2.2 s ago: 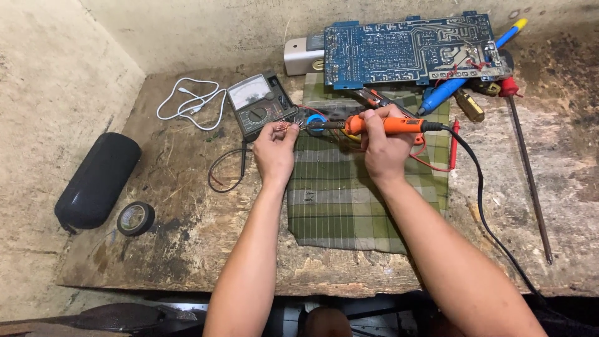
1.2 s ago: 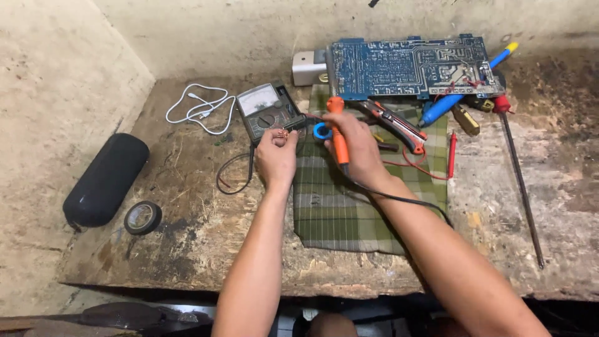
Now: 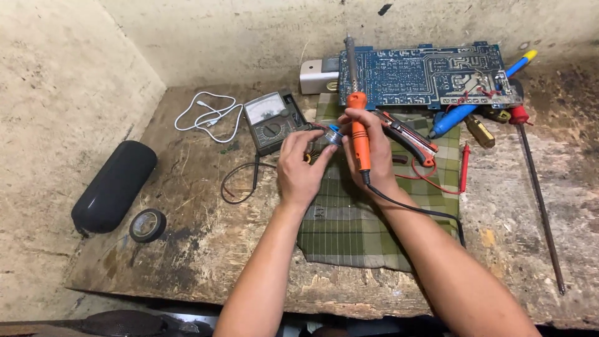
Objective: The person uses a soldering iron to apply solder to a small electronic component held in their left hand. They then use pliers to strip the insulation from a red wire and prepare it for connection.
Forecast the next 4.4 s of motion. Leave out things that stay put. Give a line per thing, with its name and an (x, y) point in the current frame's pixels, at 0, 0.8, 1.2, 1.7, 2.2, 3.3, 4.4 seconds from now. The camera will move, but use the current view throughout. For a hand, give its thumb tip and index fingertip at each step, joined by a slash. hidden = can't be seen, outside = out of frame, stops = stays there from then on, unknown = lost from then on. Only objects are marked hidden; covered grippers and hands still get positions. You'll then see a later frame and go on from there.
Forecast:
orange soldering iron: (358, 112) (356, 115) (355, 120) (352, 121) (338, 127) (400, 131) (370, 137)
blue solder spool: (332, 137) (331, 136) (328, 138) (323, 150) (323, 138) (332, 152) (332, 152)
left hand: (335, 149)/(322, 135) (324, 144)/(314, 133) (335, 151)/(323, 128) (327, 160)/(325, 136) (311, 153)/(302, 125) (302, 161)/(298, 157) (301, 142)/(301, 147)
right hand: (347, 135)/(349, 109) (347, 138)/(345, 112) (341, 140)/(346, 115) (346, 136)/(344, 122) (328, 147)/(327, 126) (414, 121)/(402, 119) (355, 152)/(354, 133)

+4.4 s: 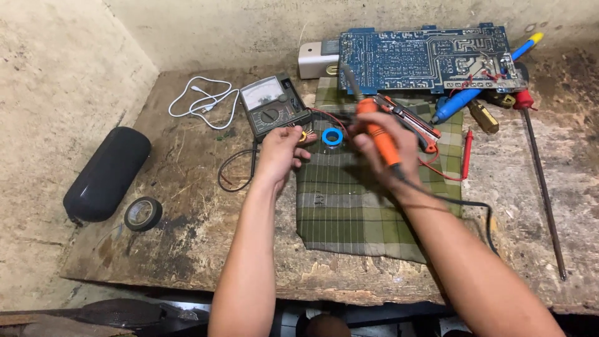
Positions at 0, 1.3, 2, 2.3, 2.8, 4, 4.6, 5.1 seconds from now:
orange soldering iron: (373, 120) (408, 123) (404, 125) stops
small yellow toroid coil: (302, 137) (316, 150) stops
left hand: (300, 127)/(300, 133) (318, 146)/(310, 144) stops
right hand: (356, 136)/(356, 117) (420, 106)/(415, 116) (414, 108)/(410, 117) (414, 107)/(408, 117) (413, 107)/(407, 117) (410, 108)/(406, 118) stops

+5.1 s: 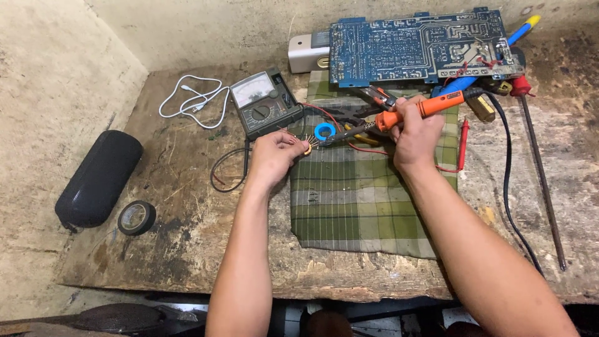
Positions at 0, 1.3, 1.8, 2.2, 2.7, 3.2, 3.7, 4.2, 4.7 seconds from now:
orange soldering iron: (393, 118) (399, 112) (400, 111) (398, 112) (398, 110) (421, 105) (534, 92) outside outside
small yellow toroid coil: (307, 148) (305, 135) (305, 136) (306, 135) (304, 133) (305, 117) (311, 124) (307, 121) (301, 118)
left hand: (307, 145)/(301, 146) (304, 132)/(299, 133) (304, 132)/(299, 133) (304, 133)/(299, 133) (302, 130)/(297, 131) (306, 128)/(303, 124) (309, 137)/(312, 134) (313, 123)/(311, 115) (303, 120)/(302, 110)
right hand: (400, 101)/(397, 111) (411, 95)/(403, 105) (413, 95)/(405, 105) (410, 95)/(401, 105) (411, 95)/(403, 105) (432, 91)/(420, 100) (547, 76)/(523, 86) outside outside

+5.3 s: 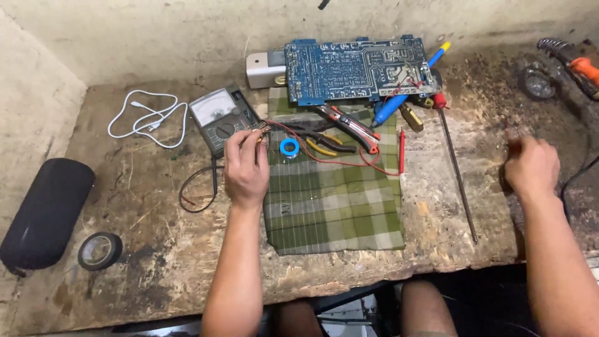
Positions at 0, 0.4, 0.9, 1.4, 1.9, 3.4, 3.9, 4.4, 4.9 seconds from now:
small yellow toroid coil: (258, 135) (260, 138) (279, 149) (329, 176) (329, 176) (329, 176) (329, 176) hidden hidden
yellow-handled pliers: (320, 142) (320, 142) (320, 142) (320, 142) hidden (354, 85) (334, 109) (320, 128) (301, 141)
short red wire with plug: (510, 136) (437, 94) (388, 96) (383, 102) (300, 135) (283, 131) (261, 122) (281, 104) (268, 116)
left hand: (258, 140)/(256, 131) (266, 138)/(260, 135) (294, 149)/(288, 146) (326, 163)/(316, 146) (300, 145)/(297, 141) (278, 142)/(280, 135) (256, 143)/(264, 141) (271, 124)/(275, 115) (259, 130)/(267, 121)
right hand: (519, 157)/(511, 145) (432, 111)/(434, 94) (396, 113)/(396, 102) (389, 114)/(394, 103) (312, 138)/(315, 130) (359, 99)/(359, 87) (352, 105)/(342, 104) (312, 131)/(323, 136) (297, 148)/(306, 150)

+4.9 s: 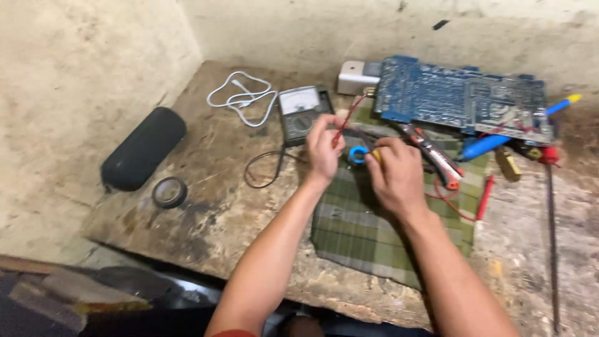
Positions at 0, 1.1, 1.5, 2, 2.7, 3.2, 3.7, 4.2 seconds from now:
yellow-handled pliers: (373, 151) (366, 159) (375, 155) (379, 151) (379, 155) (360, 167) (364, 162) (416, 143)
short red wire with plug: (346, 120) (348, 139) (358, 133) (367, 123) (367, 131) (354, 134) (348, 129) (388, 147)
left hand: (334, 130)/(344, 124) (340, 138)/(350, 127) (347, 133)/(352, 121) (353, 125)/(356, 119) (355, 132)/(357, 130) (356, 135)/(358, 144) (347, 129)/(352, 137) (389, 160)/(388, 165)
right hand: (367, 156)/(375, 161) (360, 167)/(364, 164) (369, 160)/(380, 168) (373, 156)/(371, 150) (369, 158)/(385, 170) (352, 169)/(370, 180) (359, 167)/(373, 176) (400, 142)/(389, 146)

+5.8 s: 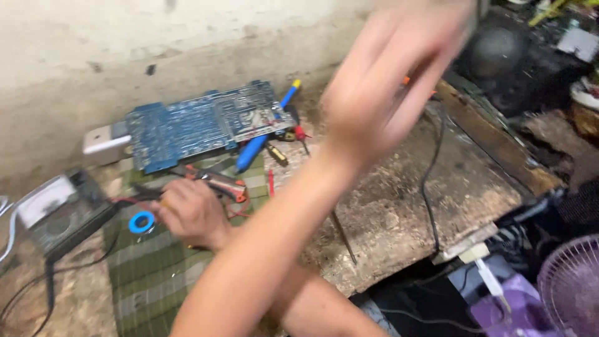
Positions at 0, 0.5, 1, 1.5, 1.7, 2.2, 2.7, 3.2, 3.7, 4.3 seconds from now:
yellow-handled pliers: (159, 198) (163, 196) (169, 193) (162, 199) (151, 197) (163, 192) (181, 176) (203, 165) (216, 164) (194, 166)
short red wire with plug: (140, 203) (146, 200) (154, 195) (150, 204) (144, 202) (137, 200) (149, 190) (172, 190) (178, 189) (169, 189)
left hand: (421, 84)/(425, 63) (156, 126)/(161, 112) (150, 196)/(151, 190) (140, 197)/(142, 189) (135, 196)/(135, 189) (106, 194)/(111, 190) (132, 196)/(125, 188) (147, 211)/(147, 204) (152, 207)/(153, 205) (153, 203)/(155, 199)
right hand: (241, 172)/(232, 172) (190, 185)/(188, 179) (150, 201)/(156, 214) (150, 206)/(158, 216) (147, 199)/(152, 212) (155, 201)/(162, 206) (168, 181)/(168, 185) (191, 163)/(188, 174) (207, 160)/(200, 172) (178, 171)/(178, 175)

